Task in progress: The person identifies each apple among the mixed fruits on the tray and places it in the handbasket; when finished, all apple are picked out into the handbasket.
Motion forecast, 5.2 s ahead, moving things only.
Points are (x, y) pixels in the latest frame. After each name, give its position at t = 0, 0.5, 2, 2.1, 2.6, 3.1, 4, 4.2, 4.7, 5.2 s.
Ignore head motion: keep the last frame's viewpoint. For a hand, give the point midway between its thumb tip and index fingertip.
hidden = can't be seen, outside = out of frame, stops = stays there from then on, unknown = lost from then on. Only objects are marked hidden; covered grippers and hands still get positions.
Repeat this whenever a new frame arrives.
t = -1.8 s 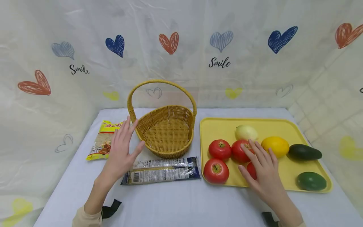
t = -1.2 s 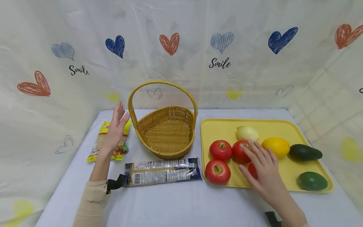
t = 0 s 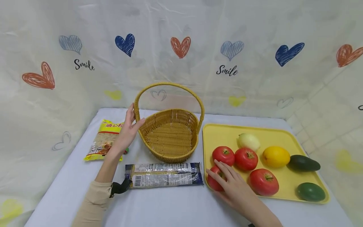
red apple: (217, 178) (216, 178) (175, 161) (175, 159) (168, 145) (162, 144) (157, 140) stops
right hand: (215, 183) (215, 185) (172, 167) (172, 161) (166, 143) (160, 141) (161, 141) (163, 143) (180, 140) (214, 153)

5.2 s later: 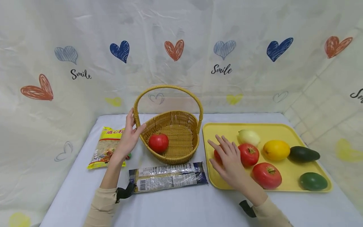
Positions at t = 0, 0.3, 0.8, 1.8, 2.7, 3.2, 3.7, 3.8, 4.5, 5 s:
red apple: (223, 155) (223, 155) (223, 155) (224, 159) (223, 163) (216, 164) (199, 164) (197, 160) (178, 147) (170, 146)
right hand: (214, 151) (222, 151) (223, 156) (223, 161) (222, 165) (214, 167) (199, 167) (197, 163) (176, 148) (169, 146)

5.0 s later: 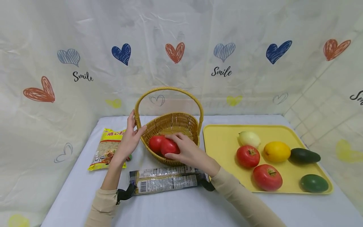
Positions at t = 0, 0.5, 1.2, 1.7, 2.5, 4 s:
right hand: (169, 147) (166, 149) (169, 156) (175, 168) (220, 164) (242, 161)

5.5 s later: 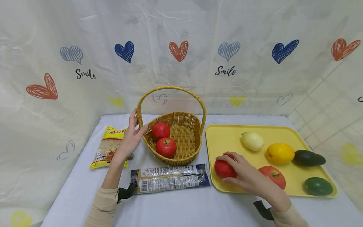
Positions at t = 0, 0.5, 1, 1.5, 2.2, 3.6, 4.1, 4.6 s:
red apple: (226, 168) (209, 160) (192, 145) (180, 132) (178, 132) (185, 134) stops
right hand: (224, 171) (209, 164) (192, 148) (179, 136) (177, 134) (182, 137) (193, 144) (232, 156)

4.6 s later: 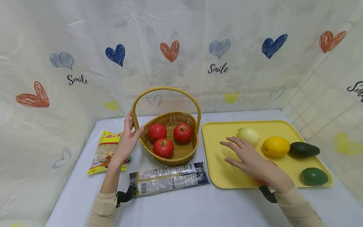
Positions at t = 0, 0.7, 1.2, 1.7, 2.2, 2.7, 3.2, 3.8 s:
large red apple: (268, 173) (268, 173) (265, 173) (261, 173) (244, 173) (218, 165) (198, 159) (181, 144)
right hand: (228, 152) (254, 162) (257, 168) (254, 169) (239, 170) (212, 165) (193, 160) (177, 145)

